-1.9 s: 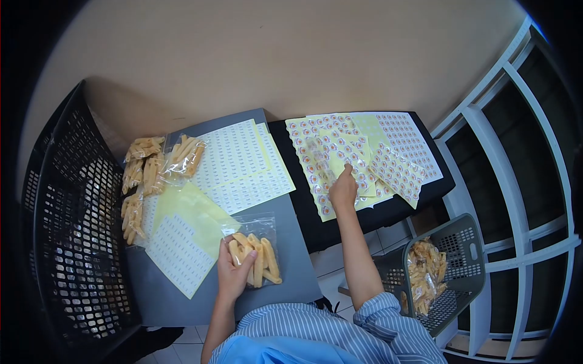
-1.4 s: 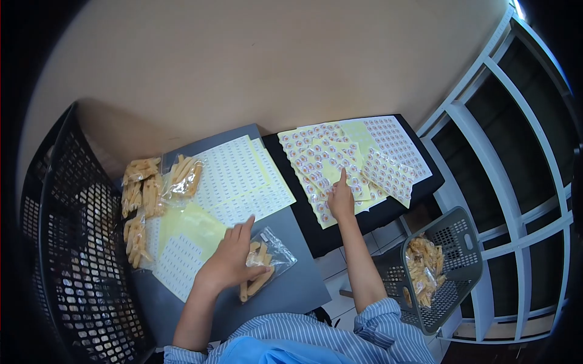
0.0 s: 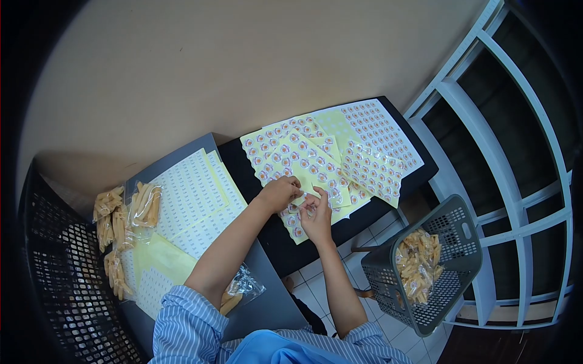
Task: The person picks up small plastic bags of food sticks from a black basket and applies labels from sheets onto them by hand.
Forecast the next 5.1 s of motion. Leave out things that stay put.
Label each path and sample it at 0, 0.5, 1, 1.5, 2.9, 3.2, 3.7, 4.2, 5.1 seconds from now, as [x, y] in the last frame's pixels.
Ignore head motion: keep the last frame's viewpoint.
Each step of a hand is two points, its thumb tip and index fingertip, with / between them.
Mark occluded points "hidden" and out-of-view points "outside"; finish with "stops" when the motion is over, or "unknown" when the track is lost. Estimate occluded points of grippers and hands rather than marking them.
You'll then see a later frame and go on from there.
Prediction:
clear bag of food sticks: [237, 291] [237, 291] [237, 291] [225, 281] [223, 288] [221, 289] [267, 288] [436, 266] hidden
clear bag of food sticks: [146, 205] [146, 205] [146, 205] [146, 205] [146, 205] [146, 205] [146, 205] [146, 205] [215, 254]
round red and white sticker: hidden [329, 198] [237, 293] [206, 313] [208, 318] [211, 320] [253, 318] hidden hidden
small white label: hidden hidden [262, 260] [209, 275] [218, 274] [225, 277] hidden hidden [134, 332]
left hand: [294, 198]/[298, 196] [290, 191]/[302, 171] [203, 312]/[178, 281] [218, 322]/[203, 292] [206, 314]/[199, 294] [206, 312]/[201, 296] [238, 311]/[240, 292] [146, 243]/[125, 245] [121, 320]/[68, 307]
right hand: [303, 208]/[313, 189] [328, 208]/[351, 193] [243, 294]/[267, 265] [212, 311]/[214, 277] [206, 317]/[215, 281] [210, 325]/[225, 283] [252, 327]/[293, 277] [447, 269]/[464, 277] [166, 346]/[183, 282]

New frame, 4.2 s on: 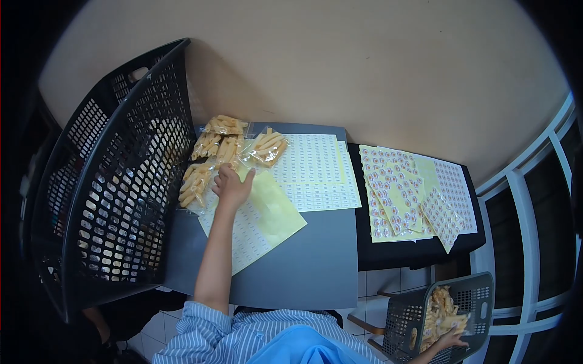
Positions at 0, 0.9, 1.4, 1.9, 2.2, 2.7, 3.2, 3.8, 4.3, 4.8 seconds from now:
clear bag of food sticks: [268, 147] [305, 217] [291, 241] [302, 246] [303, 251] [348, 301] [348, 318] [379, 328] [397, 322] [395, 294]
small white label: hidden [396, 162] [330, 174] [376, 205] [422, 252] hidden hidden outside stops
clear bag of food sticks with sticker: hidden hidden hidden hidden hidden hidden [413, 344] [421, 348] [427, 347] [420, 339]
left hand: [255, 174]/[230, 164] [261, 190]/[204, 139] [267, 226]/[205, 165] [311, 241]/[269, 175] [342, 268]/[334, 195] [405, 312]/[414, 299] [433, 328]/[437, 319] [439, 350]/[444, 339] [443, 354]/[443, 350] [436, 337]/[437, 335]
right hand: [462, 326]/[471, 339] [321, 224]/[399, 171] [279, 230]/[336, 180] [324, 243]/[383, 210] [363, 290]/[426, 258] [435, 337]/[461, 329] [423, 348]/[430, 349] [431, 359]/[458, 359] [445, 359]/[467, 357] [431, 351]/[452, 352]

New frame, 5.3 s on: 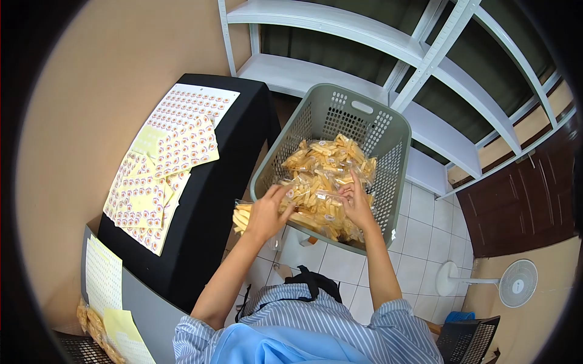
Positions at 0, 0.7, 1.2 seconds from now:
clear bag of food sticks: [248, 218] [277, 225] [236, 264]
left hand: [293, 204]/[290, 185] [307, 203]/[305, 181] [210, 241]/[210, 212]
right hand: [343, 199]/[353, 169] [348, 193]/[363, 164] [360, 233]/[371, 203]

